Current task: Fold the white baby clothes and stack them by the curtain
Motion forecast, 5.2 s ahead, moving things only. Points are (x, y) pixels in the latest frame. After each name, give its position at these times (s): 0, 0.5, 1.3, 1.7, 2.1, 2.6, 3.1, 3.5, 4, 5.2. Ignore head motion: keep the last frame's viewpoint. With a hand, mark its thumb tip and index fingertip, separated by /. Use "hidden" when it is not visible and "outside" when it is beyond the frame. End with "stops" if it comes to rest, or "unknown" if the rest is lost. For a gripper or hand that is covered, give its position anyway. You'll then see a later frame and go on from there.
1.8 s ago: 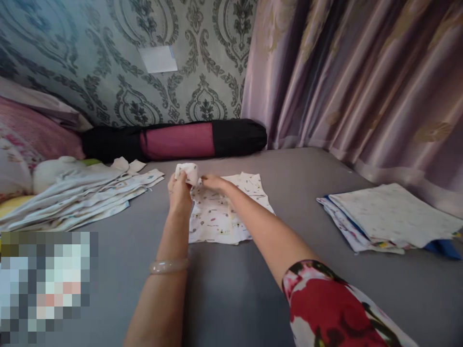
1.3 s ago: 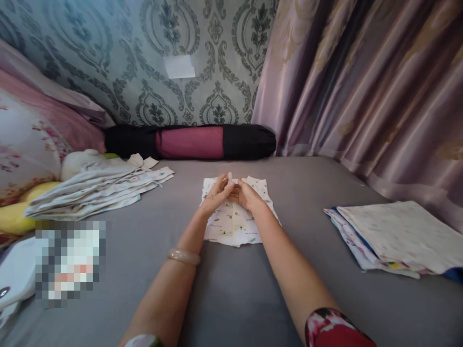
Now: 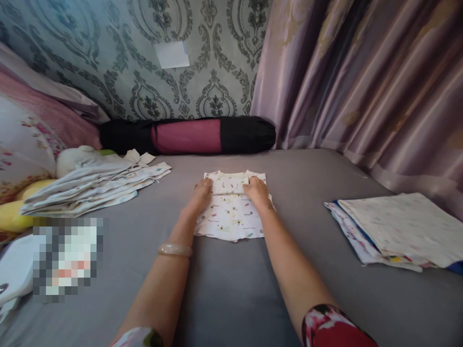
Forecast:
left hand: (210, 187)/(213, 181) (223, 184)/(227, 177) (223, 184)/(220, 182) (221, 183)/(216, 175) (223, 180)/(218, 173) (230, 187)/(220, 179) (227, 184)/(217, 177) (227, 184)/(219, 179) (242, 191)/(229, 182) (235, 184)/(223, 178)
right hand: (246, 185)/(248, 184) (240, 182)/(239, 177) (228, 188)/(229, 179) (227, 188)/(229, 179) (229, 183)/(230, 176) (246, 181)/(254, 176) (236, 182)/(240, 174) (235, 184)/(238, 177) (235, 174)/(233, 176) (242, 163)/(240, 165)

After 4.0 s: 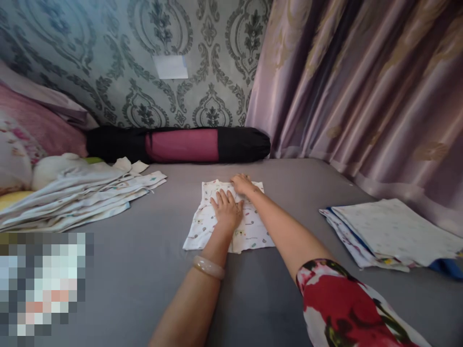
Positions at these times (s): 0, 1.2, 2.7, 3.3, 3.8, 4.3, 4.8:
left hand: (241, 200)/(227, 191) (235, 194)/(221, 187) (241, 224)/(236, 209) (224, 214)/(220, 213) (217, 213)/(210, 211) (203, 210)/(197, 207) (206, 227)/(194, 213)
right hand: (233, 183)/(230, 185) (239, 172)/(237, 174) (246, 225)/(242, 211) (256, 220)/(258, 207) (261, 218)/(264, 209) (271, 214)/(271, 214) (275, 228)/(274, 224)

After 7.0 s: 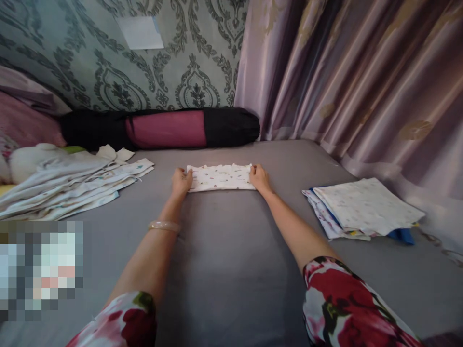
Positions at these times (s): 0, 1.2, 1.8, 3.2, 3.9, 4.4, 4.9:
left hand: (191, 171)/(185, 171) (197, 174)/(191, 171) (219, 177)/(218, 170) (213, 172)/(205, 167) (205, 173)/(196, 169) (201, 171)/(192, 167) (200, 175)/(190, 170)
right hand: (252, 168)/(252, 168) (249, 168)/(251, 163) (222, 178)/(220, 169) (224, 174)/(225, 166) (229, 173)/(232, 166) (236, 170)/(240, 163) unknown

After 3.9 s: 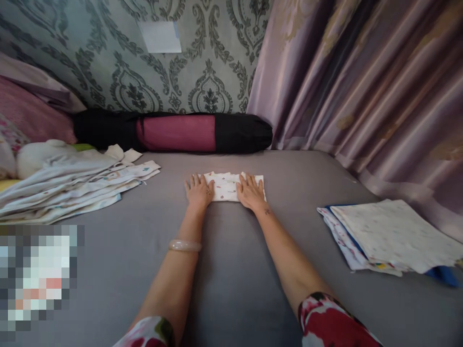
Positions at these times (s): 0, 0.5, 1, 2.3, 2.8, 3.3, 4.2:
left hand: (213, 181)/(202, 175) (208, 179)/(199, 173) (206, 182)/(197, 176) (225, 185)/(217, 178) (224, 184)/(217, 177) (220, 183)/(218, 177) (190, 178)/(192, 174)

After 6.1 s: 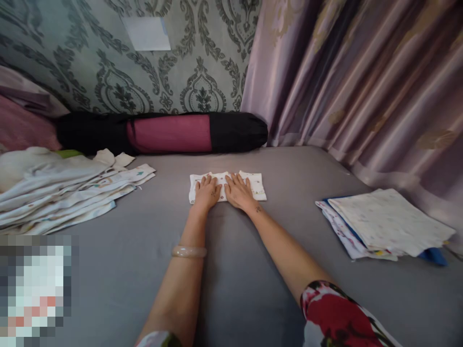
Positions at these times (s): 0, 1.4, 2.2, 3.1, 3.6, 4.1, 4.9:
white patterned baby shirt: (227, 187) (229, 187) (225, 188) (231, 191) (231, 214) stops
left hand: (219, 186)/(217, 180) (210, 182)/(206, 175) (205, 180)/(205, 177) (195, 189)/(201, 186) (196, 235)/(206, 228) (230, 221)/(226, 202) (221, 200)/(225, 197)
right hand: (225, 185)/(225, 176) (247, 180)/(251, 174) (249, 179)/(247, 177) (270, 188)/(259, 186) (269, 227)/(261, 226) (236, 209)/(233, 195) (228, 214)/(230, 193)

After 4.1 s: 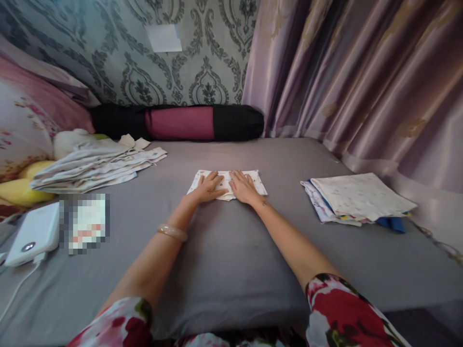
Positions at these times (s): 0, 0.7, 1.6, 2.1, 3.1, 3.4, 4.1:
left hand: (226, 191)/(224, 178) (219, 174)/(223, 174) (224, 181)/(218, 171) (218, 179)/(211, 171) (212, 178)/(205, 171) (214, 179)/(211, 172) (200, 177)/(202, 169)
right hand: (231, 182)/(230, 173) (224, 184)/(227, 170) (231, 182)/(232, 173) (235, 181)/(240, 171) (245, 178)/(251, 171) (237, 178)/(241, 170) (226, 179)/(229, 171)

